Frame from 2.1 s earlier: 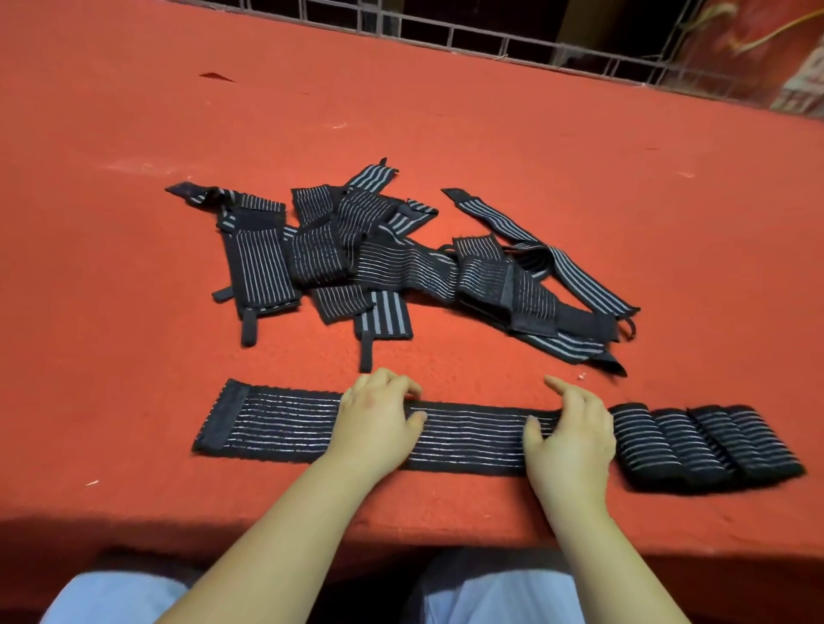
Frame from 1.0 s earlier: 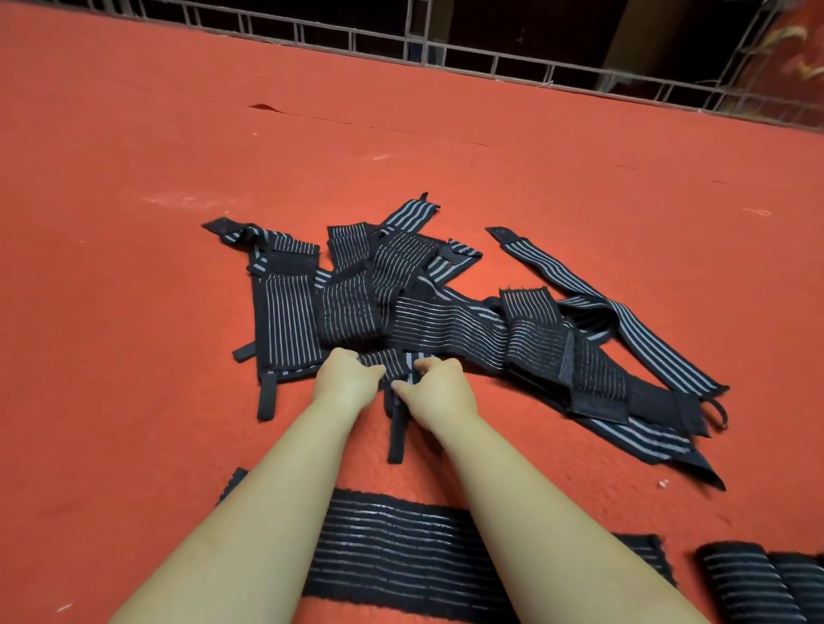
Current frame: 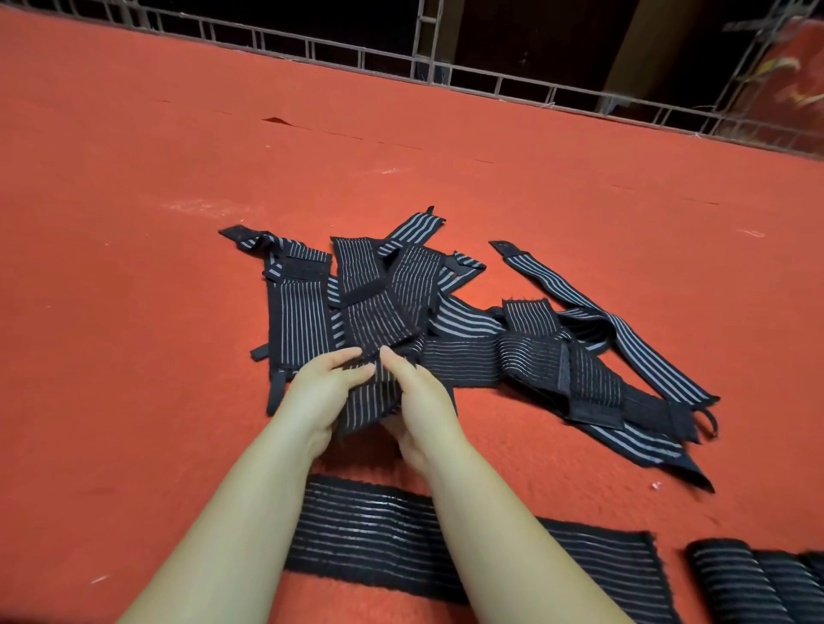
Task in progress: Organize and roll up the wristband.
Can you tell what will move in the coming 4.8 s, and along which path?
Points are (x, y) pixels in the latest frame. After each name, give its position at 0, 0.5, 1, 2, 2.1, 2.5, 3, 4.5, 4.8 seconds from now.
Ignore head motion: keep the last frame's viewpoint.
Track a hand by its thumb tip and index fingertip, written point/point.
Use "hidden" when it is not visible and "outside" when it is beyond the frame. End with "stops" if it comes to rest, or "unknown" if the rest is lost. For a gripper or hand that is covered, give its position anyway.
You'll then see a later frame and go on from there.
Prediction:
black thin-striped band with velcro patch: (373, 380) (379, 378) (397, 355) (567, 454) (561, 454) (442, 514) (401, 552) (385, 553) (431, 543)
left hand: (375, 368)/(368, 347) (380, 343)/(380, 337) (329, 316)/(322, 316) (439, 436)/(423, 445) (422, 431)/(407, 442) (376, 472)/(342, 485) (365, 479)/(365, 490) (247, 497)/(226, 513) (245, 495)/(223, 512)
right hand: (377, 353)/(365, 352) (382, 375)/(374, 368) (439, 365)/(432, 362) (623, 453)/(623, 433) (646, 459)/(651, 438) (407, 547)/(434, 429) (390, 470)/(369, 486) (310, 534)/(343, 513) (446, 530)/(487, 504)

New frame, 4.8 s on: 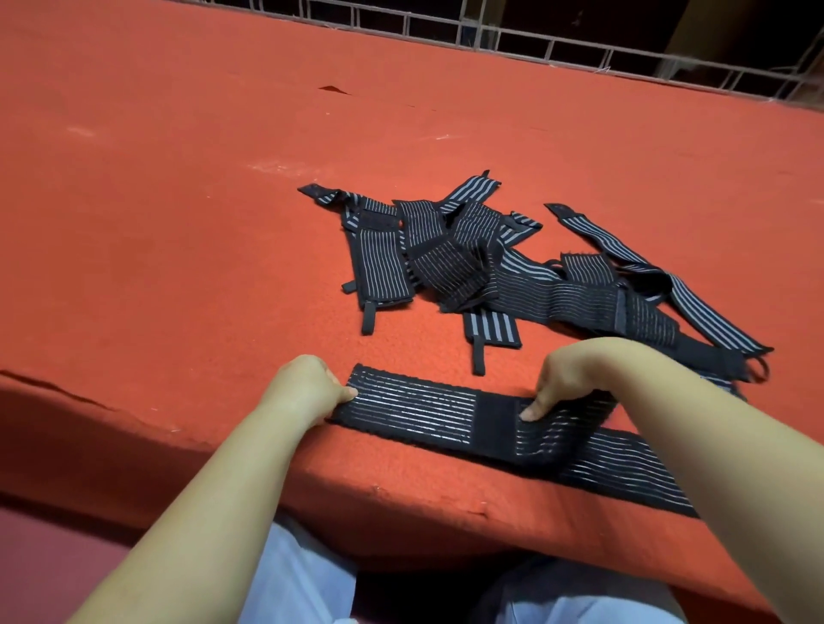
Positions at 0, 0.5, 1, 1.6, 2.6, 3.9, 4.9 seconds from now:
black thin-striped elastic band: (579, 463) (579, 463) (579, 463) (512, 449) (617, 340) (596, 351) (618, 351)
black thin-striped band with velcro patch: (509, 428) (535, 447) (529, 442) (497, 441) (736, 321) (690, 358) (725, 353)
left hand: (352, 390)/(340, 397) (516, 427)/(493, 414) (530, 442)/(501, 424) (393, 393)/(390, 389) (753, 245)/(767, 189) (705, 300)/(725, 253) (754, 340)/(717, 243)
right hand: (518, 424)/(550, 413) (540, 432)/(571, 425) (625, 449)/(649, 438) (441, 400)/(452, 352) outside/(812, 200) (794, 252)/(660, 282) (784, 299)/(737, 248)

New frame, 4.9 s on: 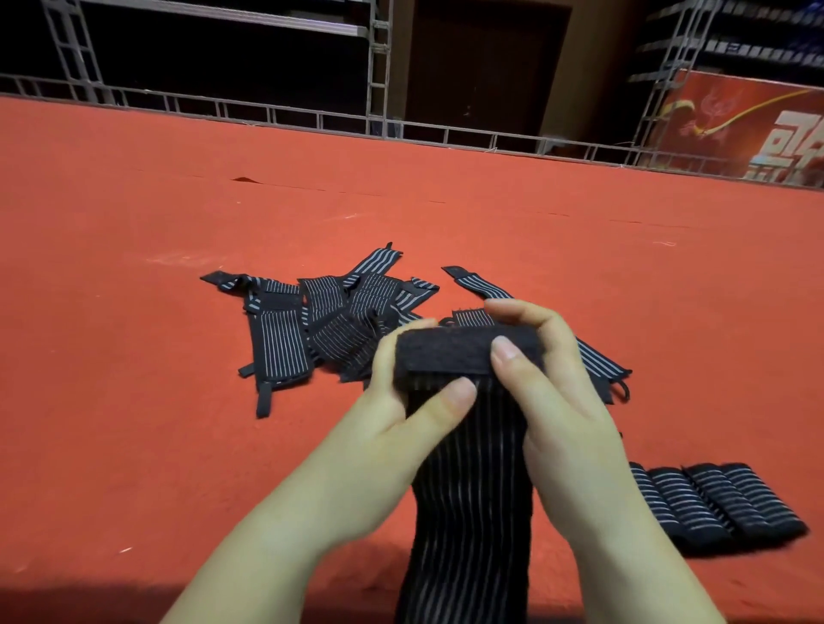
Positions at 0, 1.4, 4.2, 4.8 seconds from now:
black thin-striped elastic band: (467, 399) (452, 400) (481, 382) (676, 421)
black thin-striped band with velcro patch: (467, 399) (452, 400) (480, 381) (676, 421)
left hand: (471, 388)/(461, 313) (483, 408)/(480, 349) (470, 371)/(458, 370) (660, 416)/(671, 419)
right hand: (487, 354)/(468, 317) (484, 356)/(438, 368) (471, 350)/(448, 371) (680, 415)/(664, 422)

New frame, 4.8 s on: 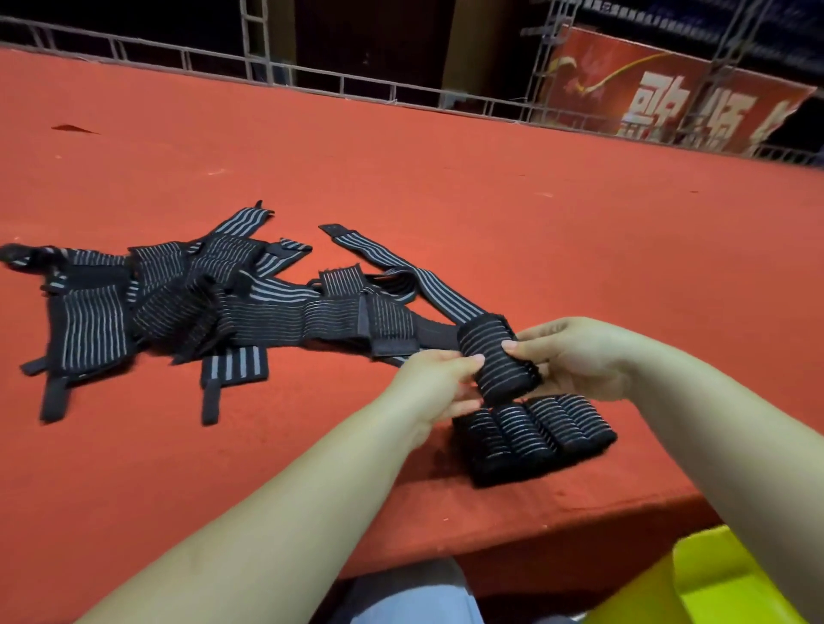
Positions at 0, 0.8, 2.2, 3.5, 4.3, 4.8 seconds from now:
black thin-striped elastic band: (497, 359) (583, 399) (559, 392) stops
black thin-striped band with velcro patch: (497, 359) (583, 399) (559, 392) stops
black thin-striped elastic band: (283, 322) (283, 322) (283, 322) (179, 367) (195, 410) (205, 458)
left hand: (483, 357)/(491, 358) (582, 408)/(565, 397) (361, 326)/(361, 312) (136, 345)/(88, 317) outside/(18, 453) outside
right hand: (500, 353)/(489, 361) (589, 389)/(591, 392) (385, 319)/(383, 305) (260, 375)/(254, 418) (235, 383)/(247, 354) (237, 416)/(253, 397)

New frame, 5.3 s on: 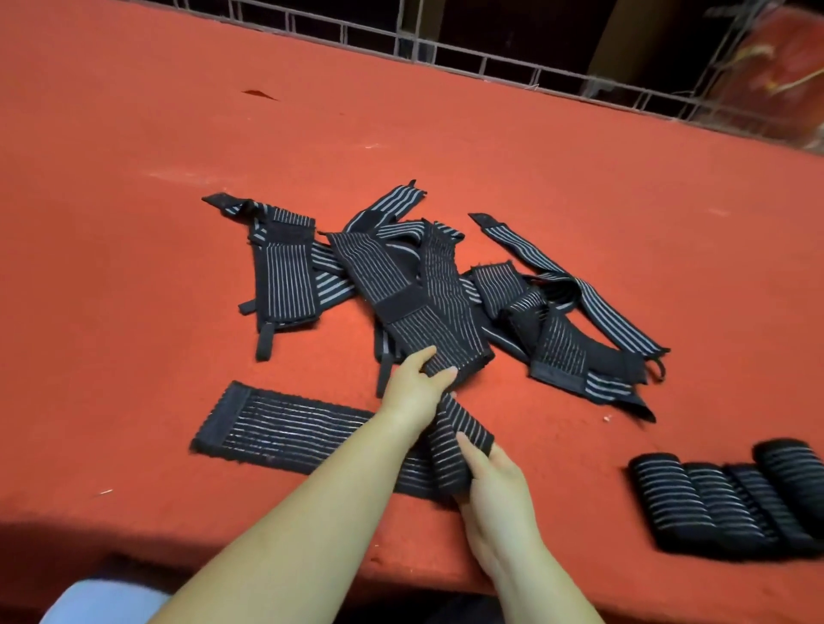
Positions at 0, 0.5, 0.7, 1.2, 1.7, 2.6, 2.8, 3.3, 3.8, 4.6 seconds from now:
black thin-striped elastic band: (406, 457) (420, 454) (418, 451) (408, 453) (415, 469) (408, 476) stops
black thin-striped band with velcro patch: (431, 332) (431, 332) (431, 332) (431, 332) (431, 332) (433, 337) (421, 320) (397, 312) (426, 257) (443, 323)
black wrist wrap with wide grey stripes: (399, 251) (399, 251) (399, 251) (399, 251) (399, 251) (399, 251) (399, 251) (399, 251) (409, 255) (425, 261)
left hand: (453, 368)/(439, 351) (432, 370)/(447, 358) (440, 370)/(434, 348) (231, 406)/(216, 399) (260, 416)/(268, 396) (437, 379)/(440, 357) (407, 355)/(414, 330) (393, 379)/(401, 355) (375, 359)/(360, 362) (253, 351)/(263, 317)
right hand: (452, 438)/(441, 419) (490, 398)/(481, 397) (546, 421)/(549, 428) (565, 461)/(568, 458) (568, 480)/(585, 449) (472, 371)/(467, 356) (470, 378)/(465, 363) (442, 288)/(381, 321) (451, 191)/(422, 191) (629, 263)/(641, 243)

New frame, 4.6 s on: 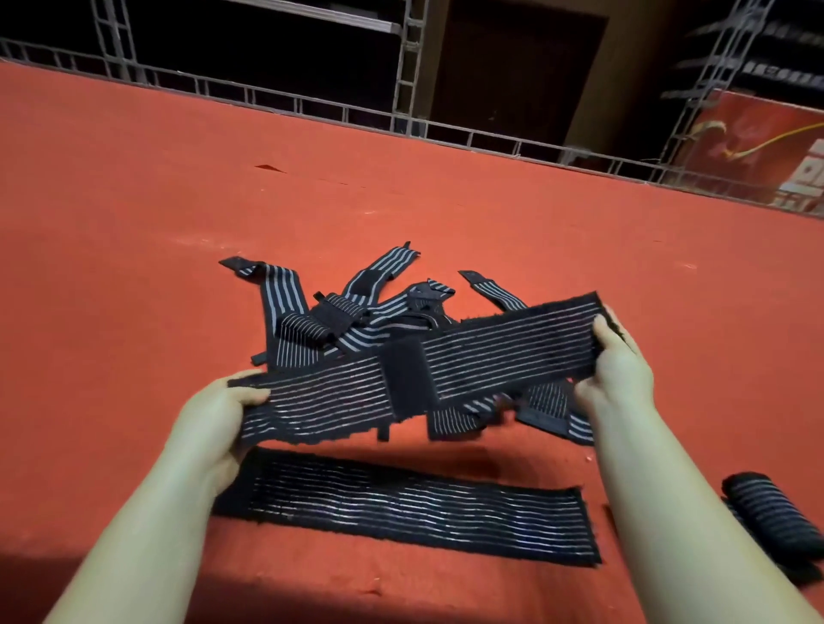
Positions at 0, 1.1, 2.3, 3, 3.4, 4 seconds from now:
black thin-striped elastic band: (406, 507) (406, 507) (406, 507) (406, 507) (406, 507) (449, 524)
black thin-striped band with velcro patch: (431, 369) (378, 506) (382, 511) (426, 514) (420, 509) (445, 507)
black wrist wrap with wide grey stripes: (418, 315) (414, 339) stops
left hand: (269, 396)/(278, 367) (250, 464)/(251, 456) (254, 468)/(229, 482) (427, 500)/(395, 488) (428, 496)/(390, 490) (282, 452)/(259, 468)
right hand: (586, 317)/(593, 300) (285, 460)/(307, 466) (285, 482)/(311, 468) (430, 501)/(461, 484) (542, 514)/(556, 501) (329, 473)/(336, 417)

